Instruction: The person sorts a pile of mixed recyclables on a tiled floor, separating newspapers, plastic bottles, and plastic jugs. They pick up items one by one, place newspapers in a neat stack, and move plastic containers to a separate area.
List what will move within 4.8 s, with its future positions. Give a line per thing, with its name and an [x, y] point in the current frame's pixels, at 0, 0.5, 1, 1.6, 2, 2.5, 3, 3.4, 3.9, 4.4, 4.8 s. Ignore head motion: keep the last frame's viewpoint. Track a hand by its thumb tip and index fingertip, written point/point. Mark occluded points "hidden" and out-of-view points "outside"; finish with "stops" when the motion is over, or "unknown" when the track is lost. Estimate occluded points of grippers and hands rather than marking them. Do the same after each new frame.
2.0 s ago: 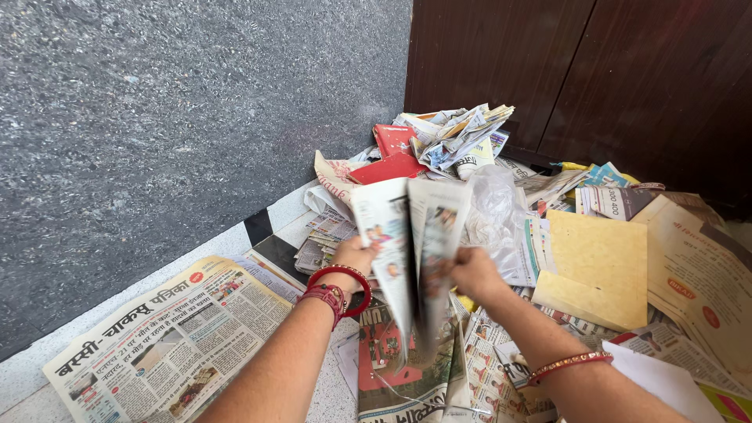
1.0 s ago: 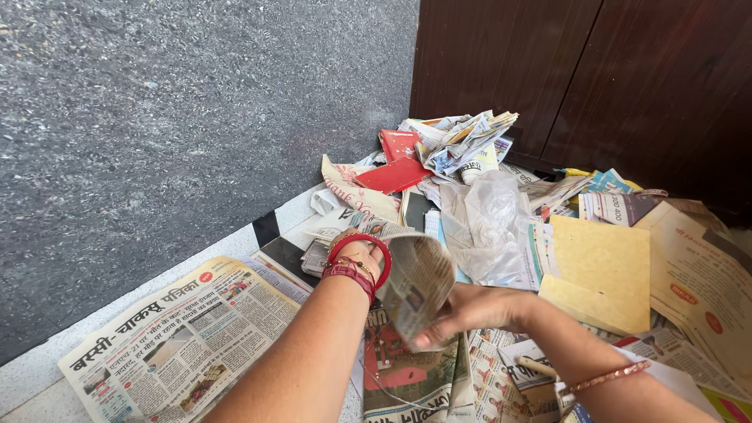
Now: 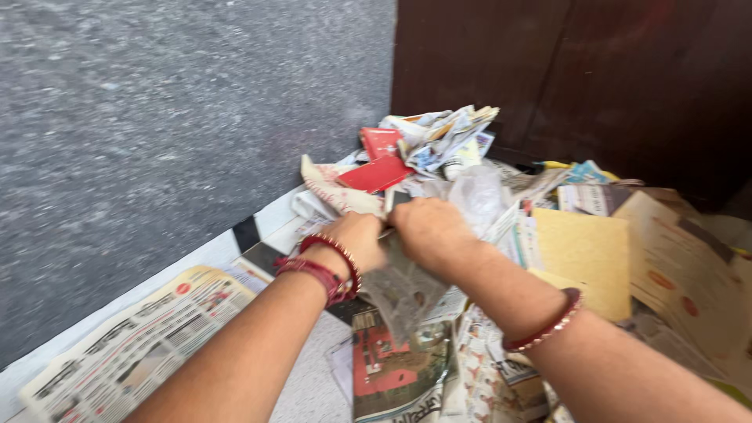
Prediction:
Rajasthan Patrika newspaper with blue map picture: [405, 291] [420, 288] [437, 301] [199, 281] [195, 342] [196, 352] [192, 355] [197, 361] [181, 344] stops
newspaper with Chitkara University advert: [402, 370] [402, 370] [402, 370] [402, 370] [402, 370] [402, 370] [402, 370] [402, 370] [406, 352] [405, 339] [386, 337]
left hand: [379, 243]/[383, 232] [349, 240]/[364, 208] [390, 268]/[396, 194] [226, 273]/[244, 242] [189, 357]/[202, 315] outside/[202, 377] outside/[202, 372] [294, 364]/[274, 362] [386, 332]/[366, 329] [379, 325]/[382, 317] [353, 316]/[360, 302]
right hand: [407, 232]/[399, 230] [453, 268]/[450, 255] [445, 261]/[436, 256] [315, 266]/[301, 259] [253, 321]/[238, 299] [276, 350]/[247, 342] [285, 355]/[273, 340] [347, 337]/[338, 325] [443, 344]/[442, 324] [436, 330]/[438, 304] [426, 306]/[435, 300]

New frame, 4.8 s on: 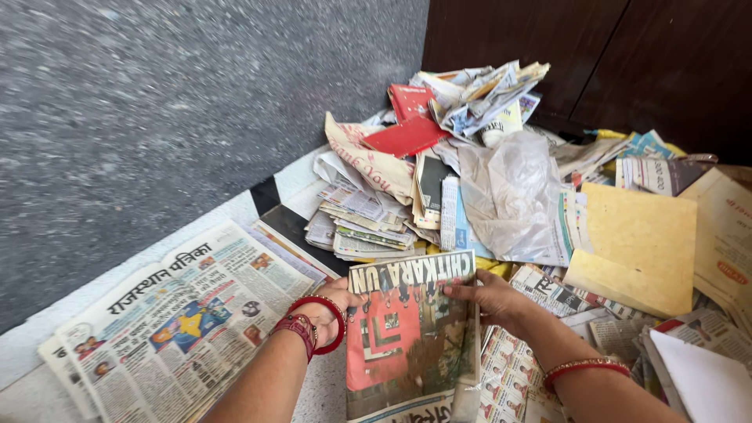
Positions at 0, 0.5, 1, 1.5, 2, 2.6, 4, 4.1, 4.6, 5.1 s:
newspaper with Chitkara University advert: [411, 338] outside outside [516, 407] [564, 404] outside [435, 193] [348, 229] [64, 320] [106, 363]
left hand: [364, 297]/[371, 281] [345, 324]/[345, 312] [346, 317]/[371, 299] [394, 222]/[369, 206] [352, 252]/[310, 271] [508, 284]/[477, 290] [376, 268]/[372, 216] [337, 256]/[336, 208] [225, 329]/[211, 258] [214, 358]/[215, 310]
right hand: [449, 290]/[457, 282] [498, 328]/[475, 311] [546, 339]/[484, 304] [464, 286]/[468, 274] [460, 253]/[465, 252] [441, 242]/[432, 262] [431, 191]/[421, 180] [405, 193]/[396, 182] [269, 252]/[269, 245] [262, 307]/[261, 302]

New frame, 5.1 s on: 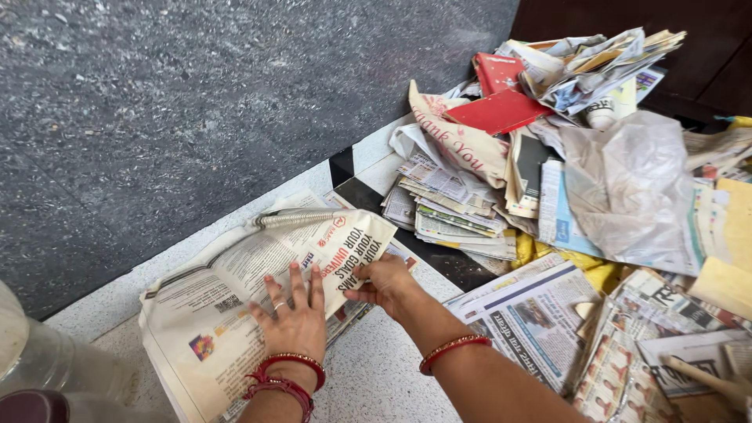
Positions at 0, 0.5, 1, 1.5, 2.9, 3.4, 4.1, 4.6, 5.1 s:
newspaper with Chitkara University advert: [253, 300] [276, 287] [277, 281] [271, 288] [290, 286] [268, 288] [281, 289] stops
newspaper with IAS RAS advert: [535, 329] [535, 329] [535, 329] [535, 329] [535, 329] [535, 329] [535, 329] [521, 300] [607, 246]
left hand: [312, 309]/[313, 266] [333, 351]/[319, 291] [334, 361]/[330, 298] [335, 357]/[324, 303] [326, 352]/[289, 278] [328, 313]/[319, 255] [473, 346]/[471, 331] [501, 319]/[490, 314] [562, 282]/[502, 257]
right hand: [355, 268]/[352, 264] [382, 277]/[380, 283] [381, 274]/[402, 256] [389, 260]/[392, 260] [299, 287]/[316, 248] [373, 352]/[375, 308] [537, 409]/[502, 357] [522, 364]/[522, 360] [660, 261]/[640, 257]

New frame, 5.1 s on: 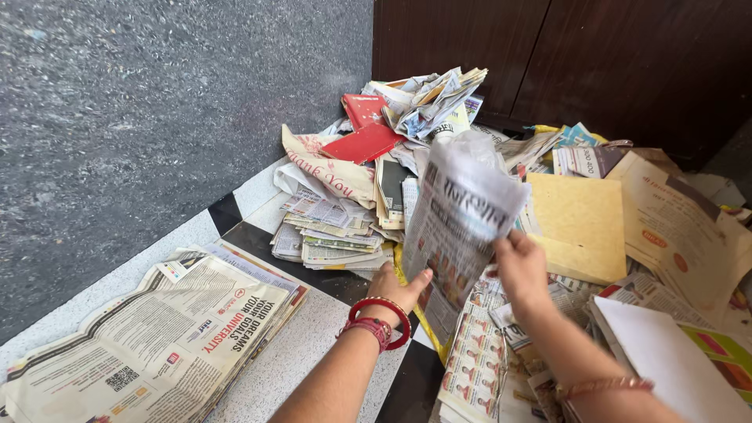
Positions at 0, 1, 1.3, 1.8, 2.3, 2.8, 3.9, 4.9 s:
newspaper with IAS RAS advert: [458, 235] [422, 295] [402, 291] [395, 285] [385, 247] [255, 243] [161, 339] [142, 332]
left hand: [432, 274]/[387, 262] [408, 277]/[401, 277] [385, 241]/[394, 252] [381, 280]/[379, 273] [290, 254]/[291, 265] [179, 294]/[174, 292] [120, 421]/outside [423, 311]/[412, 290]
right hand: [497, 239]/[486, 239] [427, 290]/[441, 258] [393, 313]/[407, 264] [414, 296]/[421, 278] [450, 270]/[445, 272] [318, 255]/[318, 247] [254, 303]/[253, 301] [431, 305]/[436, 295]

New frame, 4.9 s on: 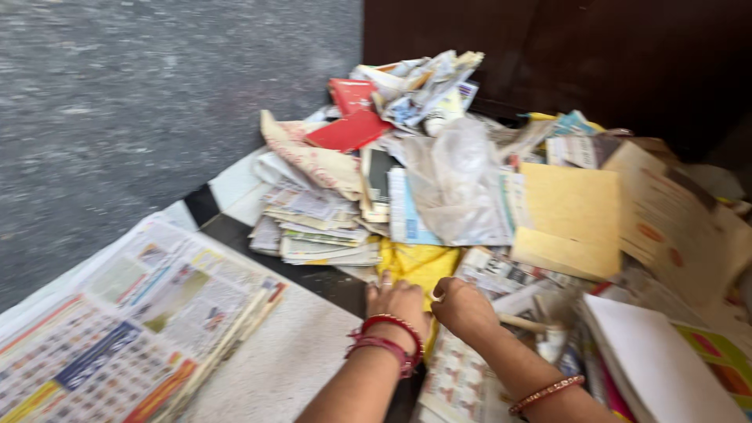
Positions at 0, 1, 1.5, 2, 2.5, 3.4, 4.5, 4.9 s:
cream stick-handled churner: [526, 324] [457, 304] [412, 292] [375, 316] [368, 326] outside hidden hidden
left hand: [426, 314]/[414, 291] [432, 327]/[435, 306] [400, 356]/[371, 293] [385, 360]/[369, 341] [381, 381]/[355, 356] outside unknown
right hand: [435, 307]/[440, 295] [503, 287]/[498, 281] [431, 269]/[424, 257] [386, 289]/[396, 295] [400, 324]/[374, 292] outside unknown

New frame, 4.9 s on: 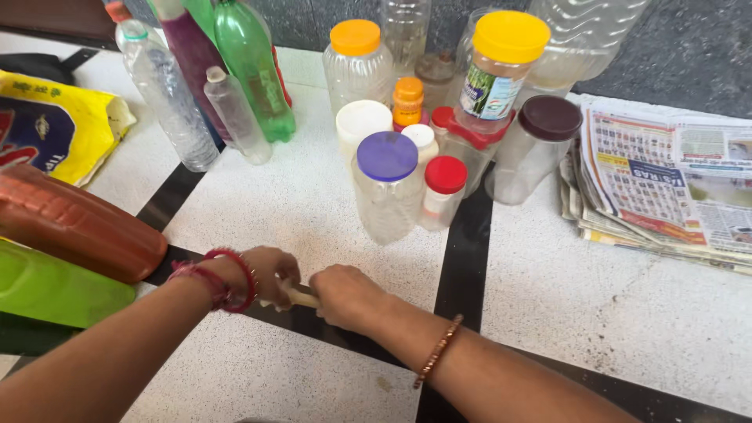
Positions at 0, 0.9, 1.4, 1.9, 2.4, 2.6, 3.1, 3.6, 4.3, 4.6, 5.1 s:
cream stick-handled churner: [296, 296] [266, 327] [282, 330] [282, 330] hidden hidden hidden hidden hidden hidden hidden
left hand: [284, 311]/[292, 288] [259, 342]/[265, 308] [301, 284]/[299, 283] [422, 257]/[422, 246] [642, 278]/[675, 288] outside outside outside outside outside outside
right hand: [320, 313]/[321, 303] [294, 336]/[292, 335] [337, 311]/[331, 298] [475, 289]/[461, 272] outside/[717, 299] outside outside outside outside outside outside

